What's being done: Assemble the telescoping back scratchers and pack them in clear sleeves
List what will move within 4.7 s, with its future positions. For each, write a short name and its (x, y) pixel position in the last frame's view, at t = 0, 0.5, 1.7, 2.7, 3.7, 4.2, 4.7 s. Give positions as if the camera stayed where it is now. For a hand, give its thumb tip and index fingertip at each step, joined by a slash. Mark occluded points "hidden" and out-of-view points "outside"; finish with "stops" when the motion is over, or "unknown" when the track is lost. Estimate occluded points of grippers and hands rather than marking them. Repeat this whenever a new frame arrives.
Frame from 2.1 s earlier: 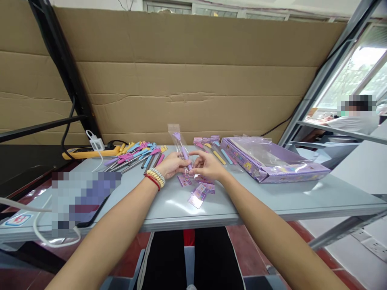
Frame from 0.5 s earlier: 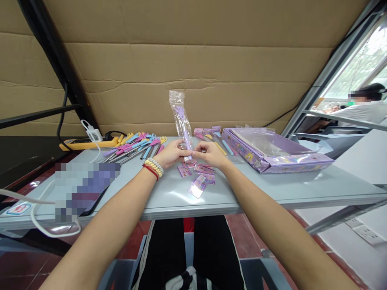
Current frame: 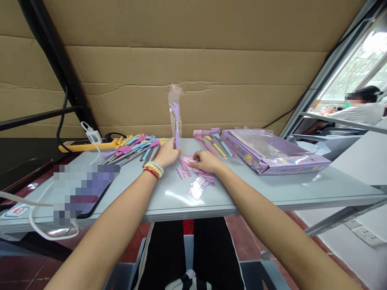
purple back scratcher in clear sleeve: (175, 119) (181, 125) (196, 129) (198, 146) (190, 145) stops
small purple label card: (190, 163) (190, 163) (204, 157) (219, 135) (226, 132) (235, 129) (215, 137)
left hand: (180, 150)/(180, 145) (179, 152)/(180, 144) (176, 152)/(181, 146) (175, 157)/(184, 158) (170, 156)/(177, 152) stops
right hand: (188, 165)/(194, 162) (191, 165)/(193, 163) (203, 149)/(206, 149) (221, 140)/(224, 142) (223, 136)/(223, 133) (230, 131)/(229, 136) (212, 143)/(216, 146)

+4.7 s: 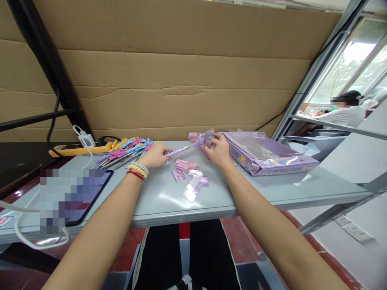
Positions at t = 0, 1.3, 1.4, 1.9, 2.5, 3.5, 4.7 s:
purple back scratcher in clear sleeve: (186, 147) (184, 149) (184, 148) (185, 151) (186, 151) (185, 146) (210, 136)
small purple label card: (209, 139) (212, 141) (212, 141) (212, 143) (209, 141) (187, 126) (204, 121)
left hand: (167, 158)/(174, 155) (164, 160)/(170, 155) (164, 160)/(170, 156) (165, 163)/(172, 159) (165, 164)/(171, 161) (192, 162)/(184, 160) (180, 150)/(181, 147)
right hand: (206, 145)/(210, 148) (211, 141)/(211, 141) (211, 142)/(211, 142) (208, 144)/(211, 146) (210, 142)/(210, 144) (184, 161)/(191, 161) (214, 153)/(217, 155)

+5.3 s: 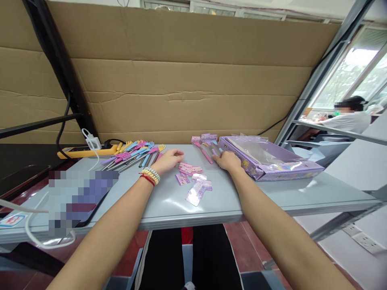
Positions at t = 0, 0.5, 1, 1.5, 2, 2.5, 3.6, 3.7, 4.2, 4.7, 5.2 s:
pink telescoping back scratcher: hidden hidden hidden hidden (134, 158) (190, 160) (229, 136) (226, 139) (188, 140) (204, 141) (212, 147)
left hand: (184, 157)/(184, 156) (170, 154)/(172, 152) (183, 166)/(186, 164) (167, 155)/(167, 152) (150, 154)/(148, 154) (186, 160)/(189, 159) (153, 141)/(154, 143) (155, 143)/(156, 145) (176, 144)/(177, 148) (148, 137)/(149, 148) (144, 142)/(141, 148)
right hand: (214, 156)/(220, 160) (224, 140)/(220, 149) (195, 170)/(198, 172) (192, 174)/(194, 171) (193, 170)/(195, 169) (193, 161)/(192, 160) (317, 117)/(304, 129) (318, 130)/(309, 134) (196, 126)/(195, 135) (266, 134)/(264, 138) (288, 143)/(284, 144)

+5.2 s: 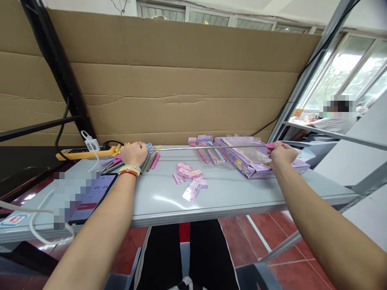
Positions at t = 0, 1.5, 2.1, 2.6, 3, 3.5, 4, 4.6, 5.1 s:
pink telescoping back scratcher: (207, 147) (217, 162) (213, 155) (214, 154) (210, 155) (213, 156) (206, 159) (214, 156) (201, 148)
pink handle grip: (155, 161) (155, 161) (188, 162) (194, 162) (199, 162) (202, 165) (198, 165) (205, 164) (190, 154)
left hand: (142, 143)/(139, 149) (156, 153)/(152, 154) (181, 162)/(181, 166) (191, 163)/(190, 171) (196, 163)/(195, 172) (206, 163)/(197, 177) (202, 163)/(196, 175) (203, 163)/(201, 174) (190, 155)/(191, 154)
right hand: (277, 142)/(273, 143) (233, 137)/(229, 148) (248, 146)/(231, 150) (247, 141)/(231, 150) (228, 139)/(218, 150) (228, 136)/(226, 145) (219, 139)/(218, 147) (226, 140)/(227, 147) (217, 135)/(211, 142)

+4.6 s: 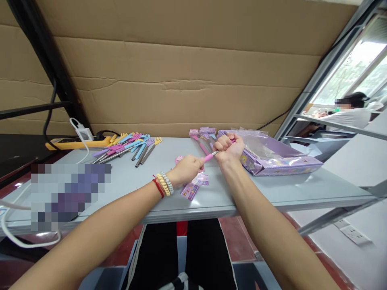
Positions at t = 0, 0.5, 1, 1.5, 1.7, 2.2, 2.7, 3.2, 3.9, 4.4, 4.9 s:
pink telescoping back scratcher: (218, 151) (203, 141) (181, 136) (220, 135) (202, 135) (179, 139) (181, 147) (178, 133) (195, 143) (183, 144) (195, 131)
pink handle grip: (207, 159) (190, 147) (137, 136) (134, 136) hidden hidden hidden (128, 129) hidden hidden (113, 131)
left hand: (205, 158)/(202, 170) (190, 149)/(192, 147) (162, 137)/(165, 138) (150, 135)/(153, 134) (164, 137)/(167, 138) (171, 141)/(174, 140) (175, 148)/(177, 145) (148, 131)/(151, 132) (180, 145)/(181, 146) (177, 146)/(178, 146) (138, 132)/(142, 132)
right hand: (231, 133)/(232, 140) (222, 126)/(214, 135) (216, 127)/(216, 135) (309, 137)/(315, 138) (254, 130)/(256, 133) (213, 130)/(196, 132) (189, 142)/(192, 145) (225, 133)/(230, 131) (213, 134)/(218, 133) (193, 139)/(197, 136) (266, 130)/(269, 131)

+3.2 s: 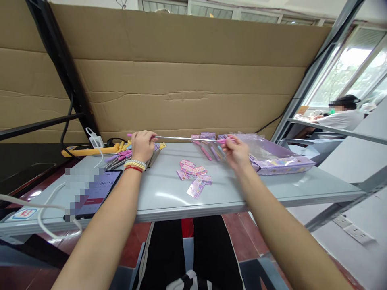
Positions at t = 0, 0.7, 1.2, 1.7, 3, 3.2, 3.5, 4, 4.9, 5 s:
pink telescoping back scratcher: (183, 139) (198, 146) (187, 148) (197, 136) (199, 144) (199, 145) (204, 145) (188, 152) stops
pink handle grip: (138, 136) hidden hidden (126, 138) (129, 139) (128, 141) (137, 142) (177, 153) stops
left hand: (155, 138)/(157, 138) (184, 149)/(185, 150) (182, 150)/(182, 150) (146, 139)/(150, 138) (138, 141)/(132, 139) unknown
right hand: (224, 137)/(229, 136) (213, 138)/(218, 138) (196, 143)/(199, 141) (261, 133)/(263, 135) (288, 137)/(276, 140) (307, 135)/(274, 138) (320, 137)/(280, 135) (215, 135)/(196, 135) (186, 171)/(195, 169) (183, 173)/(194, 170)

